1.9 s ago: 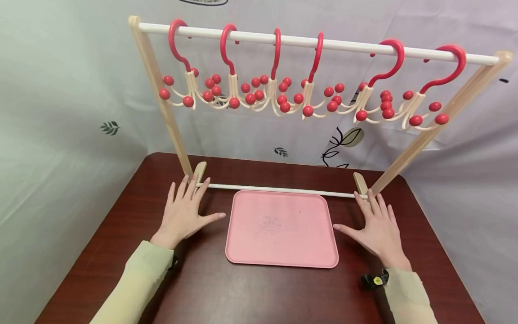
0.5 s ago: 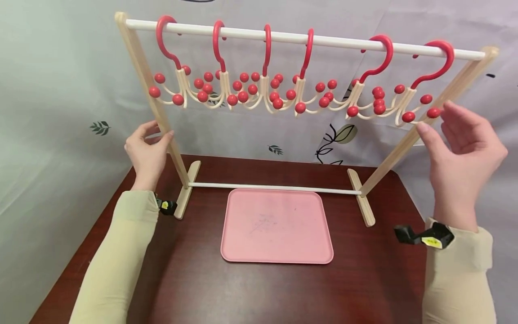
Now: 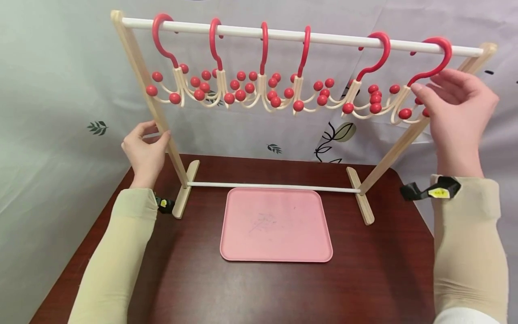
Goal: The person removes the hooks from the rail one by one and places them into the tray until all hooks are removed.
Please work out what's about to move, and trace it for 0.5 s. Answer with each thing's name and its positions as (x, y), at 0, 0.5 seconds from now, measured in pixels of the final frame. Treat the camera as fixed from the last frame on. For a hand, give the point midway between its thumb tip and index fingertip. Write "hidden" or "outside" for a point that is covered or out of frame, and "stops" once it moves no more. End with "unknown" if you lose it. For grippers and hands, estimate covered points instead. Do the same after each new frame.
right hand: (429, 76) (418, 69)

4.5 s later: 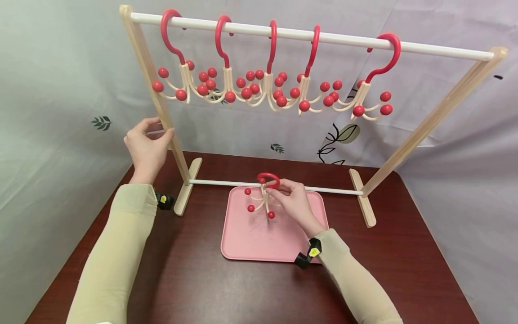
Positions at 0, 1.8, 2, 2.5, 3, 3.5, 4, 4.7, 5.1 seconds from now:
red and cream multi-prong hook: (265, 193) (250, 201) stops
right hand: (264, 188) (256, 193) (269, 191) (308, 181) (360, 154) (401, 118) (389, 75) (386, 59) (390, 57)

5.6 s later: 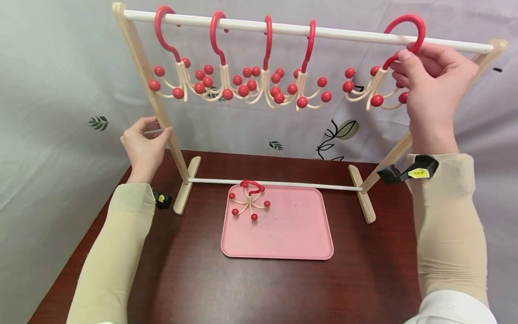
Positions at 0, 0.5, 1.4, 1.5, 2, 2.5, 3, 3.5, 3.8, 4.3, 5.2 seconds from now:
red and cream multi-prong hook: (380, 75) (392, 75) (351, 127) (347, 132) (325, 153) (306, 173) (292, 189) (285, 197) (281, 199) stops
right hand: (408, 43) (424, 43) (370, 106) (365, 112) (337, 139) (314, 162) (298, 178) (288, 189) (284, 191) (283, 190) (288, 184)

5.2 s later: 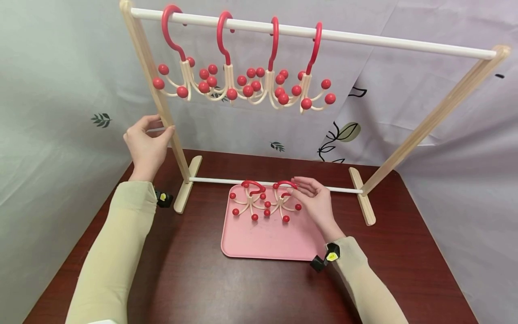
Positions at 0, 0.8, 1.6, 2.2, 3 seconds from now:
right hand: (289, 185) (324, 144) (336, 79) (315, 47) (316, 48)

